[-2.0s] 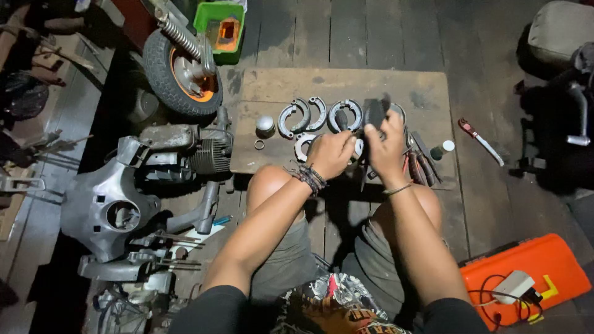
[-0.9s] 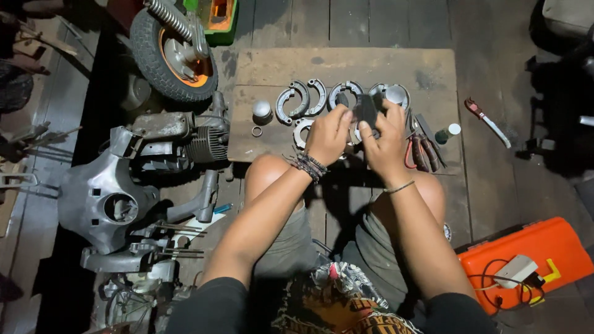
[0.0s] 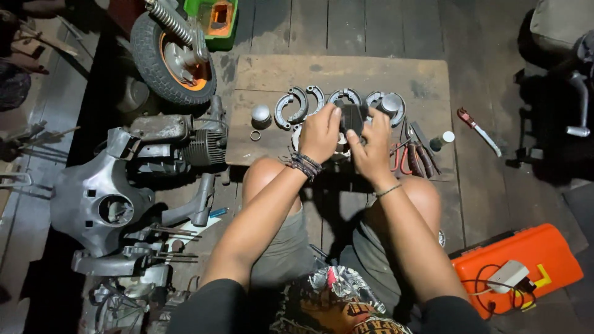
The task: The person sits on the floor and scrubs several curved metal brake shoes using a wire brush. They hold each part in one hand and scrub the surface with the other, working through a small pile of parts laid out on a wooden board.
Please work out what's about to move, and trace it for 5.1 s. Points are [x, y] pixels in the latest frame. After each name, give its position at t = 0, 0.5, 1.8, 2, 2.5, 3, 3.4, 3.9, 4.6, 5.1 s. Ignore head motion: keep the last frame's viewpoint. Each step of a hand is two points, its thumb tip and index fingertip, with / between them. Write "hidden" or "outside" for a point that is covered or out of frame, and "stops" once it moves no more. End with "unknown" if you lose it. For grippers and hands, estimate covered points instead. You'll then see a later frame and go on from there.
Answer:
rusty brown metal ring plate: [342, 130] [349, 146] [343, 132] [347, 144] [346, 147] [358, 121] [348, 141] [344, 135] [346, 133] [347, 143]
flat metal file with dark sandpaper: [352, 122] [383, 104] [352, 123] [362, 118] [372, 108] [388, 113] [371, 116] [354, 123] [357, 120] [366, 117]
left hand: [337, 110]/[338, 121] [350, 120]/[347, 129] [338, 111]/[337, 124] [347, 123]/[342, 133] [349, 124]/[346, 135] [346, 113]/[350, 116] [348, 121]/[350, 130] [338, 114]/[341, 125] [338, 113]/[344, 119] [346, 119]/[349, 129]
right hand: [349, 131]/[352, 131] [375, 110]/[380, 99] [349, 132]/[353, 131] [357, 126]/[359, 124] [363, 115]/[368, 115] [382, 117]/[378, 121] [363, 125]/[361, 126] [351, 132]/[351, 130] [353, 128]/[352, 127] [360, 126]/[357, 122]

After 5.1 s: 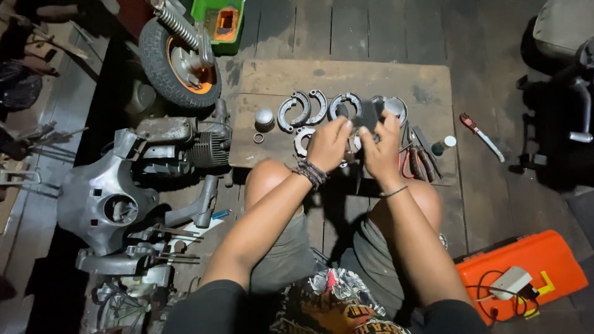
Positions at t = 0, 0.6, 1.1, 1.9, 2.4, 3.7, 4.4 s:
rusty brown metal ring plate: [349, 147] [356, 120] [349, 144] [344, 138] [348, 150] [350, 135] [352, 151]
flat metal file with dark sandpaper: [368, 121] [390, 117] [372, 119] [354, 127] [372, 113] [367, 122] [372, 118]
left hand: [348, 123]/[351, 133] [335, 111]/[347, 112] [351, 125]/[353, 133] [336, 114]/[340, 129] [351, 127]/[350, 136] [343, 120]/[348, 134] [352, 128]/[350, 139]
right hand: [362, 130]/[359, 126] [380, 120]/[374, 124] [365, 127]/[365, 131] [350, 136]/[350, 133] [365, 123]/[364, 122] [359, 132]/[359, 134] [366, 126]/[364, 126]

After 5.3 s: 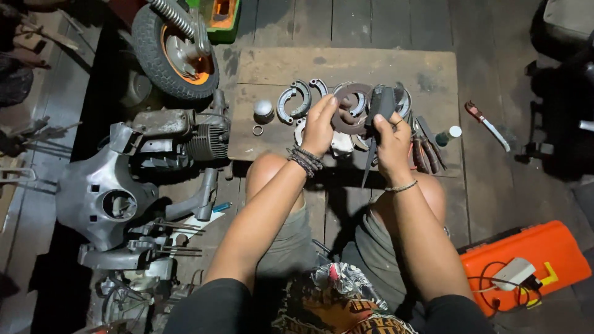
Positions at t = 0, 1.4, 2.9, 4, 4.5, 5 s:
rusty brown metal ring plate: [353, 109] [350, 140] [358, 124] [347, 142] [361, 120] [356, 122]
left hand: [335, 96]/[349, 101] [352, 115]/[350, 125] [348, 106]/[354, 119] [359, 125]/[354, 132] [353, 109]/[357, 114] [343, 102]/[352, 117]
right hand: [377, 116]/[373, 118] [365, 117]/[365, 117] [370, 119]/[370, 121] [382, 106]/[381, 105] [379, 112]/[377, 115] [365, 120]/[367, 127]

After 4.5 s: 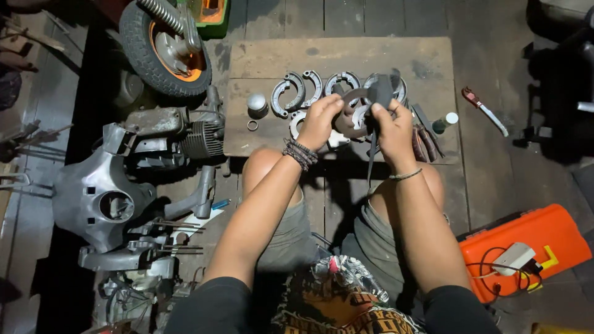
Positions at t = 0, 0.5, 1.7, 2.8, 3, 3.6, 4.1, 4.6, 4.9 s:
rusty brown metal ring plate: [355, 113] [351, 116] [344, 121] [344, 117] [349, 119] [346, 126] [344, 120] [344, 132] [349, 106]
flat metal file with dark sandpaper: [381, 97] [367, 103] [355, 108] [374, 100] [372, 101] [364, 99] [358, 106] [389, 88] [387, 96]
left hand: [347, 103]/[352, 107] [336, 96]/[346, 111] [337, 102]/[341, 111] [338, 97]/[346, 100] [342, 100]/[352, 107] [344, 105]/[347, 114] [339, 102]/[343, 107] [352, 110]/[351, 122] [332, 93]/[347, 97]
right hand: [374, 105]/[372, 108] [359, 113]/[362, 121] [350, 117]/[352, 119] [368, 110]/[365, 113] [365, 111]/[362, 110] [356, 110]/[356, 112] [352, 116]/[352, 117] [384, 97]/[385, 88] [377, 101]/[372, 104]

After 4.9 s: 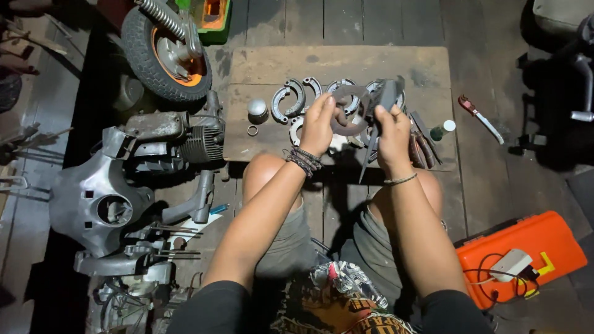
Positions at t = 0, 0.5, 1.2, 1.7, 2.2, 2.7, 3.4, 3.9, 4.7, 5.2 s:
rusty brown metal ring plate: [349, 110] [348, 125] [346, 125] [344, 133] [352, 120] [344, 122] [345, 129] [341, 123] [345, 113] [349, 128]
flat metal file with dark sandpaper: [386, 101] [378, 103] [359, 109] [369, 99] [379, 102] [358, 110] [358, 105] [350, 114] [386, 102] [369, 105]
left hand: [331, 98]/[346, 102] [331, 102]/[341, 114] [336, 107]/[343, 112] [345, 112]/[343, 121] [335, 107]/[342, 108] [338, 105]/[343, 115] [339, 110]/[343, 120] [334, 104]/[337, 112] [326, 96]/[338, 101] [341, 103]/[346, 119]
right hand: [376, 106]/[371, 109] [370, 113]/[370, 119] [351, 119]/[353, 120] [361, 108]/[362, 108] [369, 110]/[365, 111] [351, 119]/[352, 120] [351, 114]/[350, 112] [345, 124]/[347, 122] [376, 110]/[372, 111] [360, 114]/[361, 123]

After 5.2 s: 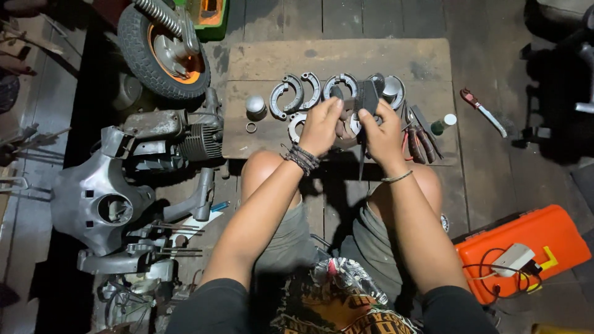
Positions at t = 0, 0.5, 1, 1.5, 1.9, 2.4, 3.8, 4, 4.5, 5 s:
rusty brown metal ring plate: [348, 124] [342, 124] [344, 131] [344, 133] [342, 107] [348, 120] [341, 114] [339, 101] [348, 111] [344, 135]
flat metal file with dark sandpaper: [368, 101] [352, 109] [363, 100] [370, 94] [377, 97] [377, 96] [405, 90] [394, 94] [374, 100] [363, 103]
left hand: [339, 100]/[345, 116] [333, 102]/[336, 114] [344, 109]/[341, 122] [347, 112]/[345, 120] [325, 95]/[337, 104] [337, 99]/[345, 116] [333, 99]/[337, 109] [326, 91]/[335, 94] [335, 96]/[343, 102] [345, 110]/[341, 124]
right hand: [359, 110]/[360, 119] [347, 119]/[347, 116] [356, 111]/[356, 110] [362, 103]/[364, 104] [364, 103]/[361, 104] [369, 106]/[366, 110] [404, 97]/[400, 102] [383, 98]/[377, 98] [366, 110]/[365, 115] [356, 113]/[356, 111]

